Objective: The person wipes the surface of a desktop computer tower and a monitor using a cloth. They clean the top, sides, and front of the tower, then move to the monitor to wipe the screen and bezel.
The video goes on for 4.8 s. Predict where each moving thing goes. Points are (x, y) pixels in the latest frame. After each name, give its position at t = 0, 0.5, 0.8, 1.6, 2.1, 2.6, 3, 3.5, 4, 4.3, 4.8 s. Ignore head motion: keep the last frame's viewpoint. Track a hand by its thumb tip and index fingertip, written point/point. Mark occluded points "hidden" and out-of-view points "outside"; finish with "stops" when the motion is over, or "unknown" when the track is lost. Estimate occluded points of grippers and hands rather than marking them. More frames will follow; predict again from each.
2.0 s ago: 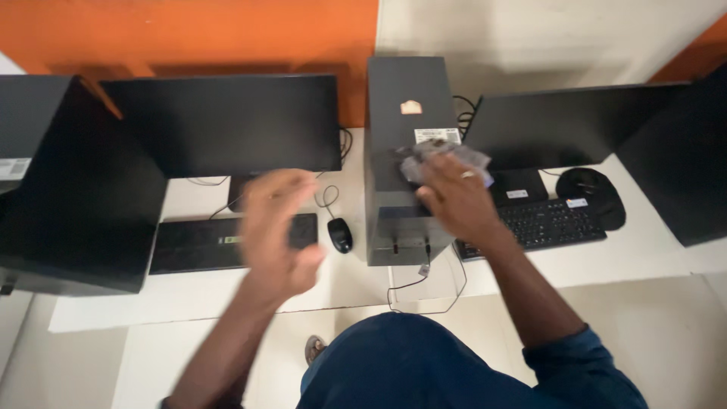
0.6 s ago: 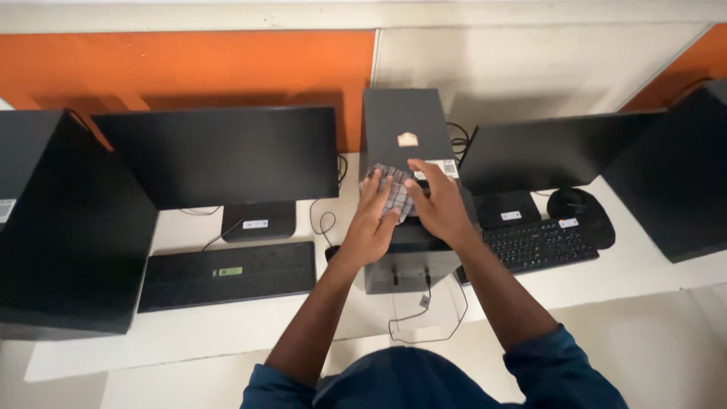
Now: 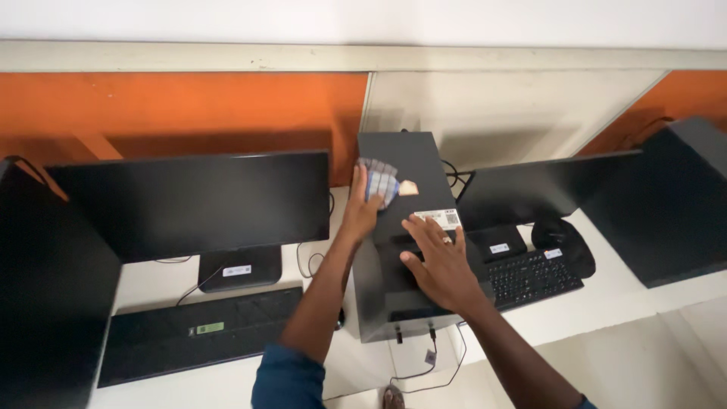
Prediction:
grey checked cloth: (379, 181) (369, 153) (355, 245) (348, 170) (365, 203) (367, 207) (357, 140) (350, 151) (338, 229) (341, 303) (345, 302)
left hand: (378, 196)/(360, 166) (367, 163)/(361, 143) (354, 251)/(354, 233) (346, 179)/(358, 179) (365, 224)/(370, 201) (363, 224)/(365, 201) (357, 153)/(354, 134) (350, 164)/(350, 146) (339, 254)/(338, 229) (341, 311)/(343, 299) (345, 305)/(354, 304)
right hand: (403, 255)/(408, 222) (399, 257)/(405, 226) (394, 266)/(401, 231) (390, 266)/(395, 233) (385, 264)/(384, 233) (386, 266)/(383, 236) (391, 267)/(387, 238) (379, 264)/(386, 227) (365, 267)/(372, 231) (372, 269)/(378, 236) (388, 277)/(392, 246)

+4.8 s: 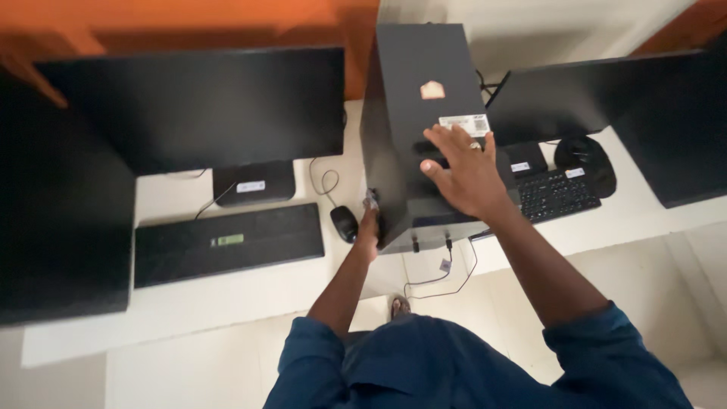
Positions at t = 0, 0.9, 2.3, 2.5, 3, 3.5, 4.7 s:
grey checked cloth: (371, 201) (392, 140) (400, 175) (432, 170) (436, 181) (410, 186) (426, 157)
left hand: (372, 203)/(380, 203) (394, 160)/(389, 137) (439, 210)/(451, 165) (471, 214)/(489, 175) (413, 146)/(418, 124) (373, 162)/(375, 114) (406, 132)/(366, 93)
right hand: (425, 165)/(430, 132) (428, 159)/(429, 132) (517, 127)/(474, 103) (500, 155)/(480, 129) (459, 179)/(459, 156) (386, 200)/(387, 183) (404, 193)/(406, 155)

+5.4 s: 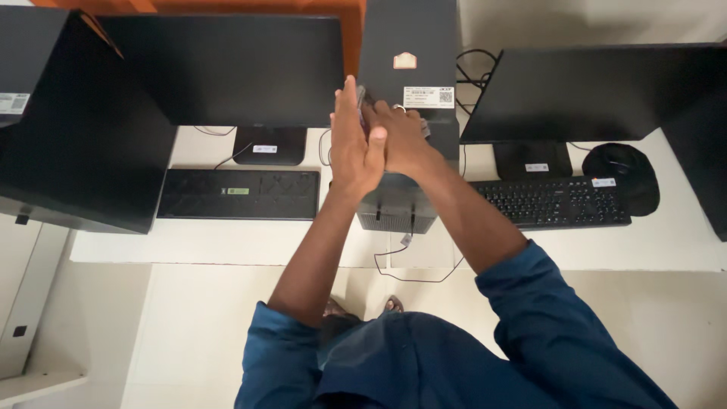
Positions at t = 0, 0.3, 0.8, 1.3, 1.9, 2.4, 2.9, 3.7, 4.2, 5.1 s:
grey checked cloth: (392, 116) (422, 126) (405, 166) (422, 146) (396, 159) (431, 123) (391, 140) (450, 172) (390, 192) (397, 206)
left hand: (381, 127)/(347, 81) (398, 124)/(364, 81) (382, 115)/(374, 89) (384, 113)/(374, 87) (365, 103)/(362, 87) (369, 106)/(362, 79) (355, 89)/(355, 78) (394, 112)/(364, 84) (404, 117)/(376, 90) (397, 123)/(384, 127)
right hand: (360, 147)/(362, 114) (407, 155)/(412, 122) (378, 202)/(380, 186) (409, 178)/(417, 152) (366, 205)/(369, 182) (428, 150)/(431, 120) (362, 183)/(365, 155) (430, 210)/(434, 202) (362, 238)/(357, 202) (403, 241)/(394, 206)

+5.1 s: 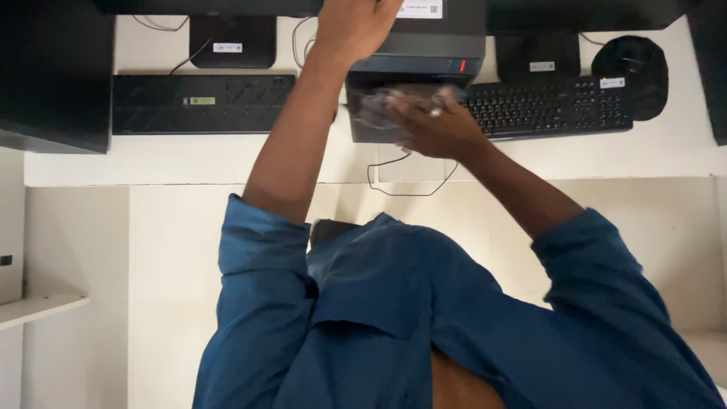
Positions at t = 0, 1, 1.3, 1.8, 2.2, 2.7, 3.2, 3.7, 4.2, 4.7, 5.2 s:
grey checked cloth: (395, 106) (414, 101) (375, 105) (428, 107) (438, 96) (417, 141) (458, 91) (430, 55) (441, 18) (405, 26) (442, 23)
right hand: (401, 146)/(393, 105) (406, 113)/(408, 106) (366, 126)/(342, 105) (434, 122)/(440, 99) (447, 101)/(449, 91) (427, 145)/(434, 142) (456, 91)/(461, 90) (443, 61)/(450, 8) (452, 10)/outside (373, 16)/outside (422, 60)/(441, 14)

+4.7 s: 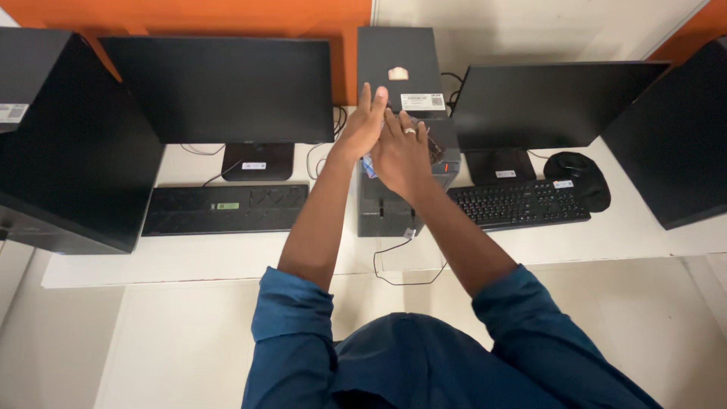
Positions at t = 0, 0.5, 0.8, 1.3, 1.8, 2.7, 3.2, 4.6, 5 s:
grey checked cloth: (398, 150) (426, 148) (426, 138) (399, 156) (389, 176) (380, 197) (384, 201) (366, 191) (358, 219)
left hand: (383, 92)/(364, 86) (383, 91)/(372, 89) (380, 93)/(377, 95) (395, 102)/(395, 111) (399, 103)/(388, 122) (406, 111)/(388, 120) (409, 119)/(385, 111) (401, 125)/(379, 117) (402, 125)/(380, 119)
right hand: (374, 144)/(381, 118) (413, 172)/(424, 142) (416, 157)/(427, 132) (380, 188)/(375, 172) (370, 217)/(367, 193) (373, 208)/(372, 190) (385, 211)/(385, 192) (336, 227)/(360, 191) (329, 254)/(355, 217)

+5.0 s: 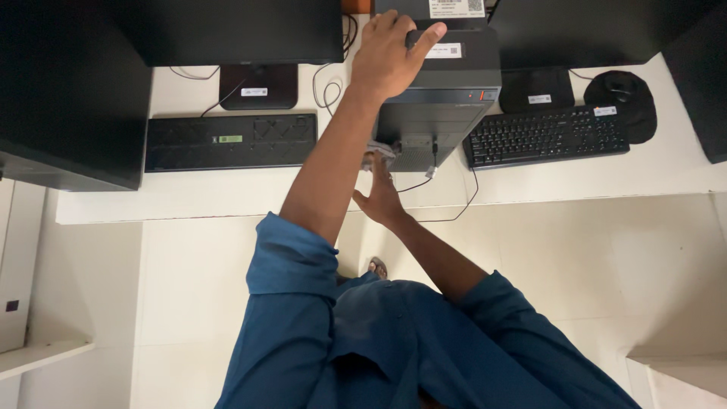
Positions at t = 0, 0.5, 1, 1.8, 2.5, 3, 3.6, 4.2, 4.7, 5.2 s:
grey checked cloth: (381, 153) (406, 171) (411, 170) (412, 159) (413, 149) (426, 163) (391, 177) (391, 161) (419, 172) (382, 157)
left hand: (439, 36)/(411, 31) (440, 37)/(411, 33) (379, 36)/(350, 8) (403, 169)/(402, 165) (388, 54)/(382, 37) (462, 53)/(441, 22) (451, 30)/outside (441, 16)/(418, 22) (441, 34)/(415, 23) (435, 27)/(416, 13)
right hand: (351, 191)/(378, 152) (370, 187)/(401, 159) (374, 200)/(391, 165) (394, 182)/(414, 157) (399, 161)/(410, 146) (400, 175)/(423, 163) (376, 193)/(387, 172) (373, 185)/(380, 166) (397, 190)/(406, 166) (360, 185)/(368, 163)

